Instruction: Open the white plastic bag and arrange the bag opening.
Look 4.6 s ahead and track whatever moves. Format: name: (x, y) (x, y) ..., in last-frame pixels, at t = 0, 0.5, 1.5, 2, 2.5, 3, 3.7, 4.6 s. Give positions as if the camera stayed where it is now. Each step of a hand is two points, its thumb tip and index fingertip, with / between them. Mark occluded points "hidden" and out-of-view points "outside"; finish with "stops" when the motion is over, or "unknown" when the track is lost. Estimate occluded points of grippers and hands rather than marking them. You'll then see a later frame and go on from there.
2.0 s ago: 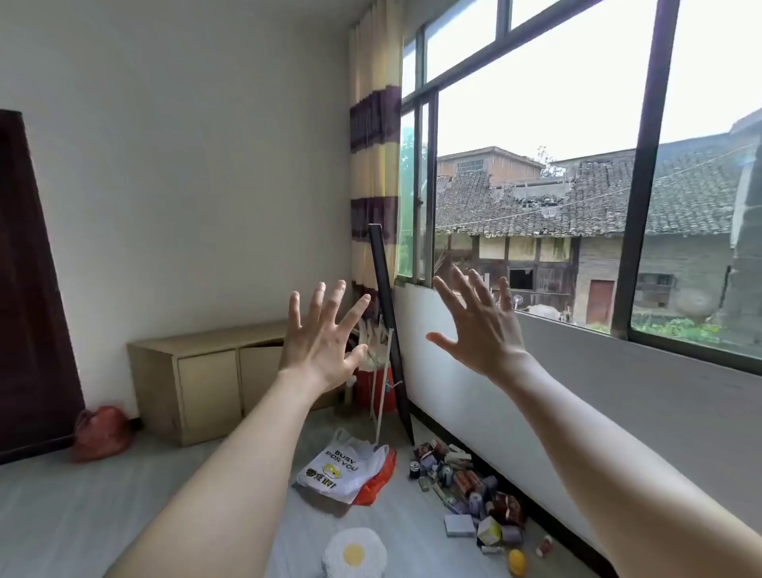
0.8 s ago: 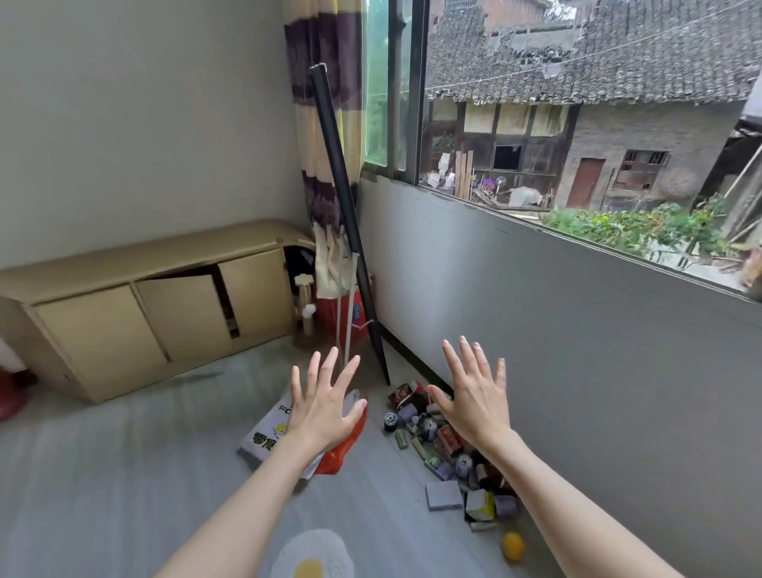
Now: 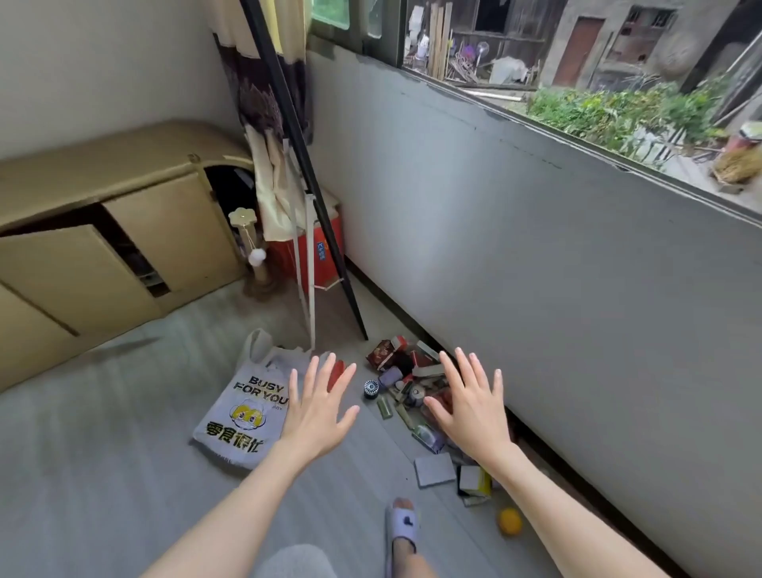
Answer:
white printed plastic bag: (254, 405) (254, 405) (254, 405) (261, 406) (289, 397) (308, 410) (348, 403) (336, 407)
left hand: (357, 399)/(349, 358) (370, 353)/(360, 332) (320, 395)/(319, 385) (311, 385)/(307, 377) (296, 350)/(291, 355) (325, 358)/(325, 365) (364, 362)/(368, 352) (346, 352)/(347, 354)
right hand: (426, 396)/(443, 363) (430, 354)/(441, 331) (368, 392)/(377, 379) (362, 407)/(366, 391) (338, 377)/(341, 363) (322, 367)/(326, 360) (370, 354)/(366, 362) (360, 363)/(361, 364)

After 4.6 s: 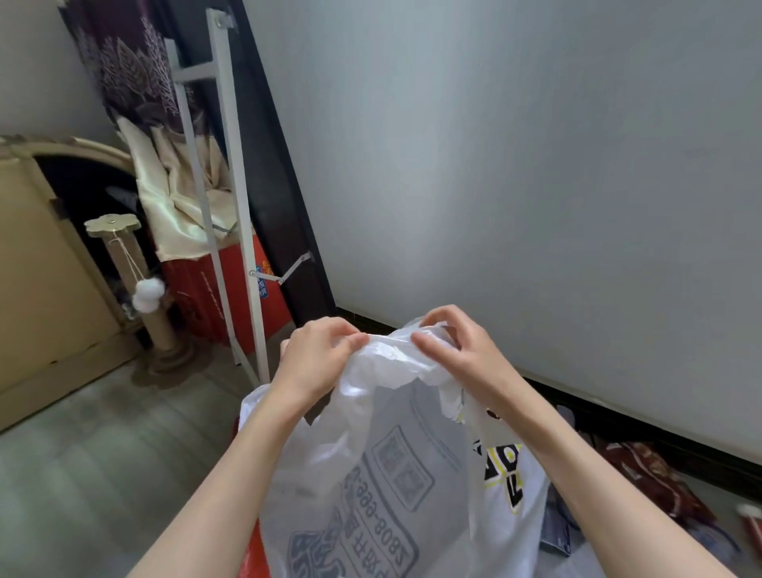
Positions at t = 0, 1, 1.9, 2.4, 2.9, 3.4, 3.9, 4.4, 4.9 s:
white printed plastic bag: (393, 471) (376, 488) (447, 490) (389, 486) (388, 429) (473, 480) (464, 473) (420, 466) (435, 470)
left hand: (364, 330)/(368, 337) (386, 326)/(377, 329) (414, 369)/(412, 320) (375, 326)/(367, 331) (389, 340)/(393, 347) (433, 369)/(423, 331) (412, 348)/(412, 354) (368, 327)/(376, 328) (419, 339)/(413, 324)
right hand: (412, 334)/(416, 337) (434, 325)/(437, 318) (440, 323)/(441, 355) (422, 334)/(415, 328) (426, 358)/(422, 340) (430, 333)/(431, 352) (448, 326)/(465, 356) (440, 337)/(482, 350) (438, 344)/(441, 343)

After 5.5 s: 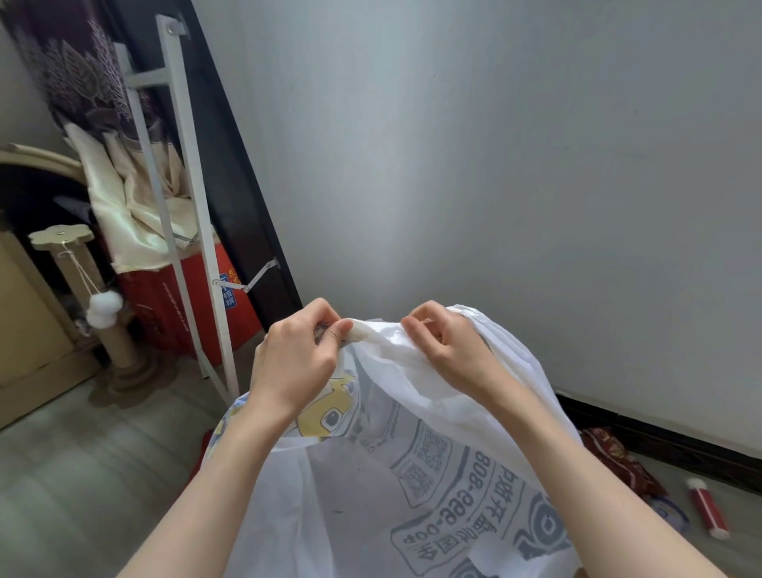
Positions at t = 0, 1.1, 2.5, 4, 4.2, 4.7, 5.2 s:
white printed plastic bag: (393, 459) (388, 449) (425, 446) (381, 448) (393, 456) (381, 474) (367, 465)
left hand: (346, 315)/(340, 330) (311, 300)/(311, 333) (357, 322)/(363, 316) (314, 313)/(313, 319) (337, 338)/(342, 310) (359, 330)/(356, 329) (314, 325)/(322, 329)
right hand: (402, 317)/(408, 333) (416, 335)/(416, 341) (432, 326)/(423, 290) (452, 317)/(443, 330) (442, 319)/(442, 337) (420, 318)/(423, 314) (455, 310)/(449, 336)

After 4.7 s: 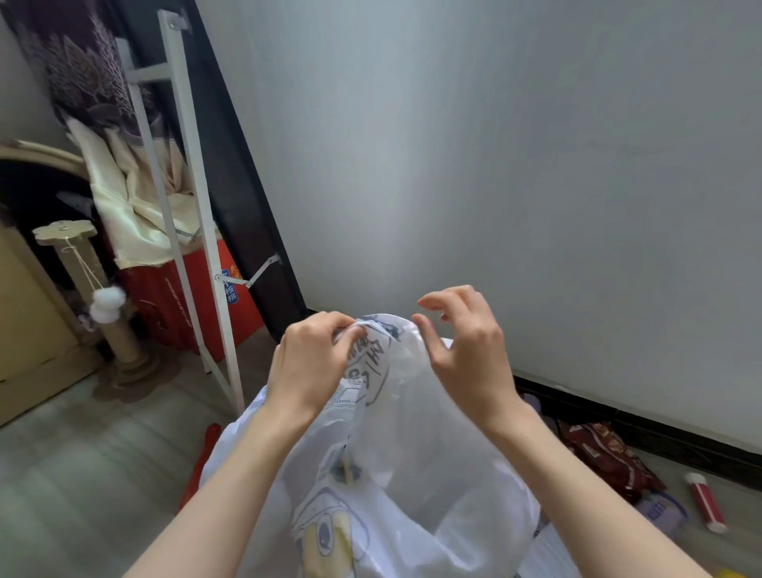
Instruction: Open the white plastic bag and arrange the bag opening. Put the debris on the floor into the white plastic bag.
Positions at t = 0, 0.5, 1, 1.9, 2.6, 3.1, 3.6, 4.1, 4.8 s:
white printed plastic bag: (381, 465) (368, 456) (394, 469) (366, 469) (345, 482) (342, 494) (340, 509) (263, 518) (272, 491)
left hand: (360, 324)/(357, 323) (316, 319)/(323, 322) (405, 349)/(406, 330) (340, 330)/(341, 335) (347, 396)/(356, 389) (390, 542)/(384, 556) (364, 552)/(362, 498) (322, 519)/(308, 485) (381, 476)/(371, 434)
right hand: (420, 312)/(423, 308) (455, 305)/(449, 330) (417, 306)/(422, 339) (422, 320)/(425, 338) (396, 390)/(406, 390) (421, 430)/(425, 428) (408, 430)/(415, 431) (343, 424)/(343, 399) (394, 446)/(395, 424)

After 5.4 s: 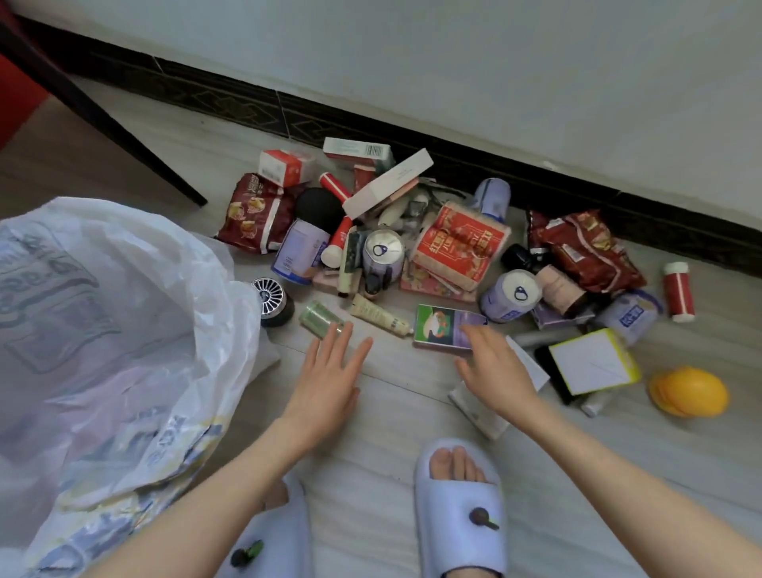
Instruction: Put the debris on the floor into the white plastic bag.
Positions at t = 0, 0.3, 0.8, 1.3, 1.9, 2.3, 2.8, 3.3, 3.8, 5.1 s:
small green bottle: (320, 319) (326, 320) (324, 324) (352, 347) (82, 376) (147, 370) (137, 388) stops
green and purple box: (449, 328) (442, 327) (438, 350) (434, 337) (79, 309) (172, 355) (135, 395) (194, 380) stops
pale yellow cream tube: (380, 316) (380, 316) (380, 316) (380, 316) (380, 316) (380, 316) (380, 316) (380, 316) (389, 320) (349, 270)
flat white box with small print: (498, 391) (498, 391) (498, 391) (498, 391) (498, 391) (498, 391) (498, 391) (498, 391) (505, 399) (418, 298)
left hand: (338, 411)/(356, 350) (322, 346)/(338, 313) (318, 350)/(341, 326) (351, 375)/(364, 329) (89, 399)/(61, 357) (150, 399)/(129, 379) (106, 401)/(94, 361) (361, 350)/(362, 304) (352, 350)/(374, 318) (312, 308)/(320, 266)
right hand: (457, 357)/(461, 322) (444, 347)/(447, 303) (441, 367)/(439, 319) (420, 361)/(444, 307) (80, 353)/(70, 274) (163, 377)/(187, 342) (139, 411)/(133, 374) (448, 341)/(453, 296) (493, 432)/(473, 368) (414, 341)/(436, 281)

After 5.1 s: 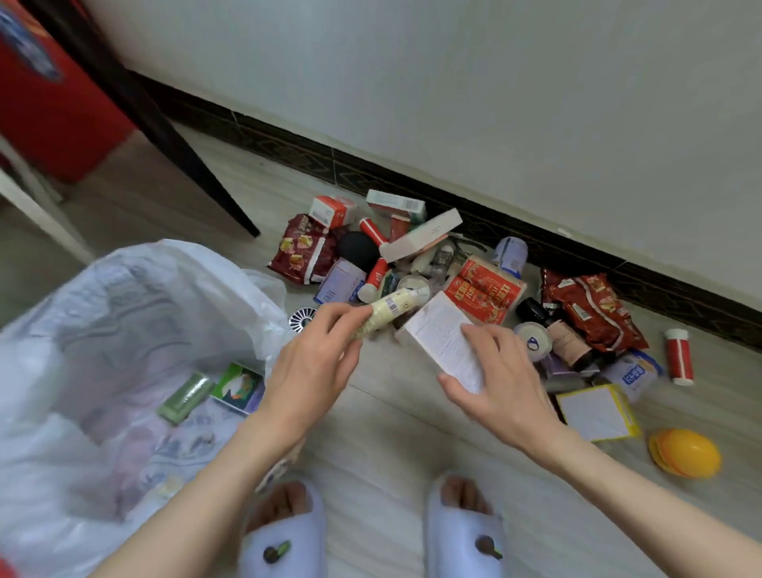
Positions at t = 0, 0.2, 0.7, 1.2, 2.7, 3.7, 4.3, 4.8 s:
pale yellow cream tube: (387, 310) (234, 324) (167, 380) (176, 382) (163, 374) stops
flat white box with small print: (446, 341) (321, 333) (212, 368) (225, 380) (195, 358) stops
round black gadget with silver vented top: (304, 321) (304, 321) (304, 321) (304, 321) (308, 315) (132, 429) (142, 433) (215, 414)
lavender drink can: (341, 284) (341, 284) (341, 284) (341, 284) (326, 287) (168, 391) (198, 428) (250, 391)
left hand: (357, 340)/(367, 306) (213, 369)/(217, 331) (156, 414)/(151, 392) (186, 423)/(168, 388) (312, 327)/(312, 296) (135, 469)/(129, 410) (156, 461)/(139, 414) (230, 440)/(213, 393)
right hand: (441, 377)/(459, 326) (318, 379)/(343, 305) (197, 421)/(240, 386) (223, 447)/(239, 405) (339, 298)/(328, 264) (163, 406)/(169, 348) (223, 464)/(193, 415) (271, 395)/(233, 371)

